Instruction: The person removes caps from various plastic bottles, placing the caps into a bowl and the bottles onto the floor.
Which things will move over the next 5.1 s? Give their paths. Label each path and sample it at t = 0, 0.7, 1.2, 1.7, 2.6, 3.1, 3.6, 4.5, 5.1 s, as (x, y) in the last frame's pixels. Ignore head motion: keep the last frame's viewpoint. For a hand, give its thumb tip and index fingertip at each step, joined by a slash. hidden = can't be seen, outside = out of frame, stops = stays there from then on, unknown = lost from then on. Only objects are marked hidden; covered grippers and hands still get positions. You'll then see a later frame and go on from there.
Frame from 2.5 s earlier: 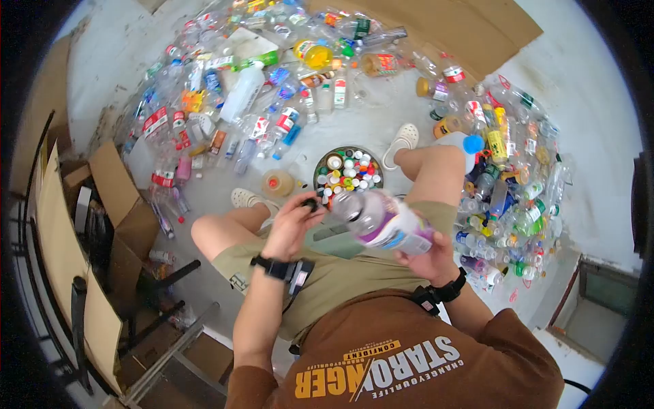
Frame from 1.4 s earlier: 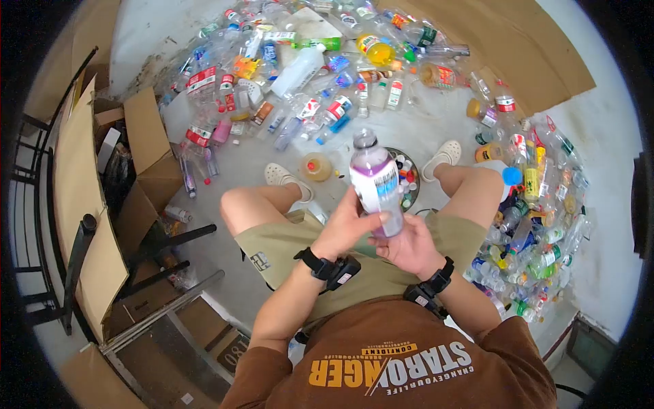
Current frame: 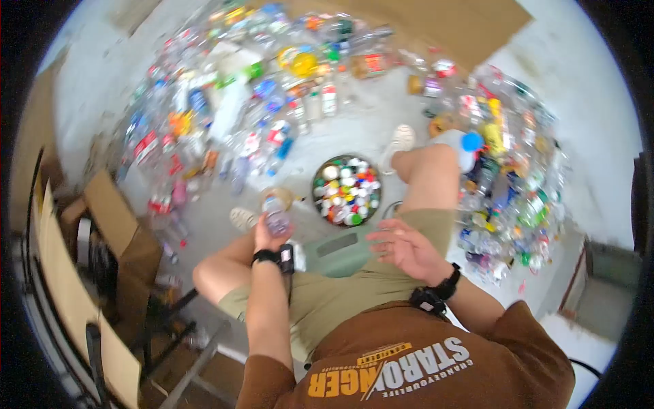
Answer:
bottle with purple and white label: (275, 216) (276, 216) (276, 216) (277, 217) (276, 205) (382, 222) (437, 182) (560, 143) (552, 131)
left hand: (265, 211)/(278, 212) (264, 212)/(280, 212) (267, 212)/(280, 211) (264, 212)/(279, 212) (271, 208)/(277, 202) (354, 255)/(353, 211) (336, 224)/(320, 186) (327, 207)/(325, 193) (331, 205)/(328, 194)
right hand: (396, 232)/(381, 225) (402, 246)/(388, 237) (404, 247)/(390, 239) (405, 248)/(393, 242) (406, 244)/(395, 237) (415, 222)/(417, 187) (463, 196)/(470, 177) (559, 148)/(564, 155) (545, 131)/(549, 136)

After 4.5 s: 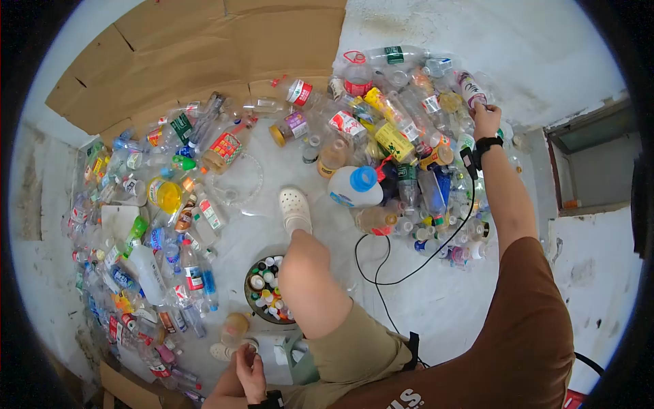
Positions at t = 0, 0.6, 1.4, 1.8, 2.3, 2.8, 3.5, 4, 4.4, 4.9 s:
bottle with purple and white label: (473, 93) (456, 83) hidden hidden hidden hidden hidden hidden hidden hidden
clear lavender-tinted water bottle: (185, 375) (185, 375) (185, 375) (185, 375) (185, 375) (185, 375) (185, 375) (185, 375) (188, 374) (193, 386)
left hand: (257, 357)/(249, 345) (259, 353)/(252, 343) (252, 367)/(243, 357) outside outside (347, 402)/(349, 398) (273, 397)/(271, 394) (210, 380)/(203, 382) (198, 372)/(194, 379) (208, 388)/(201, 388)
right hand: (476, 101)/(486, 104) (448, 89)/(456, 89) (396, 157)/(388, 156) (262, 340)/(249, 341) (269, 311)/(261, 311) (265, 316)/(260, 316) (257, 318)/(252, 315) (232, 318)/(235, 308) (228, 312)/(235, 299) (225, 333)/(227, 321)

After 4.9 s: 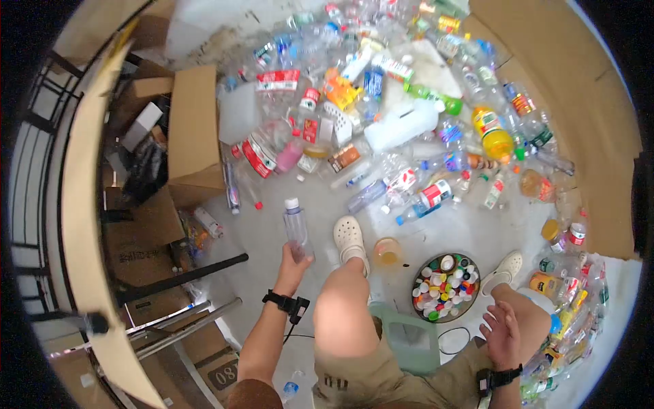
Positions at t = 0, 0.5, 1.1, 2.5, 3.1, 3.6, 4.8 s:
clear lavender-tinted water bottle: (297, 231) outside outside outside outside outside outside
white bottle cap: (292, 203) (501, 393) outside outside outside outside outside
left hand: (311, 258)/(296, 242) outside/(458, 397) outside outside outside/(424, 404) outside/(405, 393) outside/(410, 402)
right hand: (509, 316)/(503, 303) outside/(484, 390) outside outside/(455, 408) outside/(480, 393) outside/(481, 408) outside

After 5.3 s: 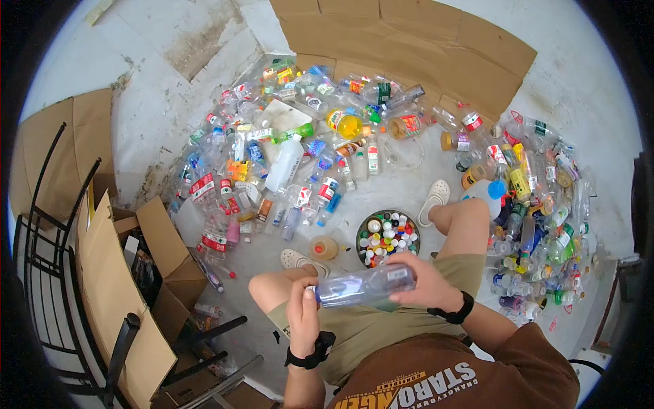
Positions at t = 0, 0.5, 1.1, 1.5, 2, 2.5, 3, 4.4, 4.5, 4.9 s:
clear lavender-tinted water bottle: (362, 286) (359, 295) (352, 297) (353, 295) (353, 291) (355, 294) (434, 222) (330, 265) (330, 269) (326, 261)
white bottle cap: (310, 296) hidden hidden hidden hidden hidden (341, 264) hidden hidden hidden
left hand: (307, 289)/(317, 286) (296, 294)/(310, 300) (295, 304)/(302, 304) (286, 291)/(302, 300) (292, 291)/(305, 301) (296, 292)/(305, 295) (339, 260)/(342, 255) (337, 268)/(331, 264) (337, 271)/(333, 271) (332, 262)/(329, 268)
right hand: (389, 299)/(387, 267) (386, 308)/(380, 276) (392, 277)/(377, 278) (384, 304)/(380, 267) (386, 303)/(378, 271) (391, 305)/(383, 278) (461, 251)/(459, 225) (419, 255)/(408, 254) (422, 255)/(411, 254) (429, 250)/(418, 248)

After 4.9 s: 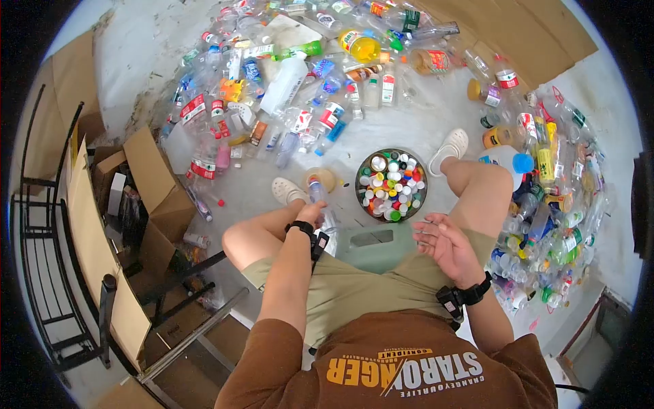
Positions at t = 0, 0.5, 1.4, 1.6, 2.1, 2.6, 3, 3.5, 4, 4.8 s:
clear lavender-tinted water bottle: (319, 199) (317, 200) (316, 203) (316, 200) (312, 197) (312, 197) (314, 200) (373, 194) (429, 180) (556, 121)
left hand: (325, 202)/(322, 207) (312, 191)/(319, 195) (311, 189)/(321, 196) (307, 188)/(319, 196) (302, 188)/(317, 195) (301, 189)/(317, 195) (305, 189)/(319, 196) (364, 219)/(357, 179) (376, 208)/(369, 166) (347, 178)/(343, 163)
right hand: (442, 225)/(428, 217) (437, 225)/(424, 216) (431, 242)/(421, 232) (430, 243)/(420, 233) (426, 250)/(417, 239) (422, 256)/(414, 245) (421, 257)/(415, 247) (422, 233)/(426, 200) (453, 194)/(459, 167) (556, 128)/(563, 132)

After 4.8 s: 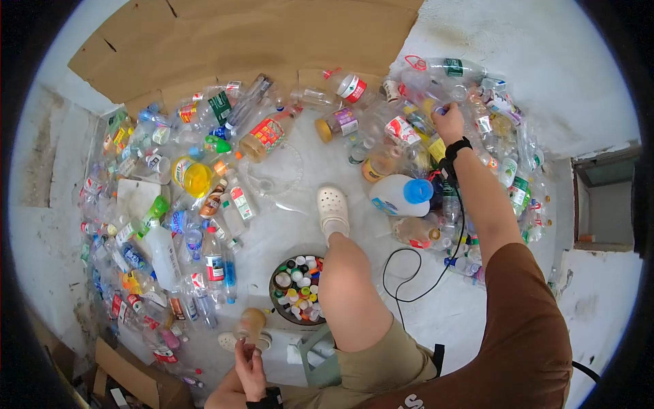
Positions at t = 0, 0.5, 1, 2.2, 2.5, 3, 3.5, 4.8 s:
red-capped water bottle with red and white label: (215, 267) (215, 267) (215, 267) (215, 267) (215, 261) (195, 306) outside outside
left hand: (255, 353)/(244, 340) (260, 354)/(249, 341) (257, 394)/(240, 380) (216, 291)/(204, 284) (222, 277)/(208, 277) (194, 326)/(201, 319) outside outside
right hand: (434, 112)/(445, 108) (434, 125)/(448, 113) (392, 294)/(375, 275) (209, 272)/(208, 273) (210, 271)/(211, 272) (219, 294)/(220, 294) outside outside

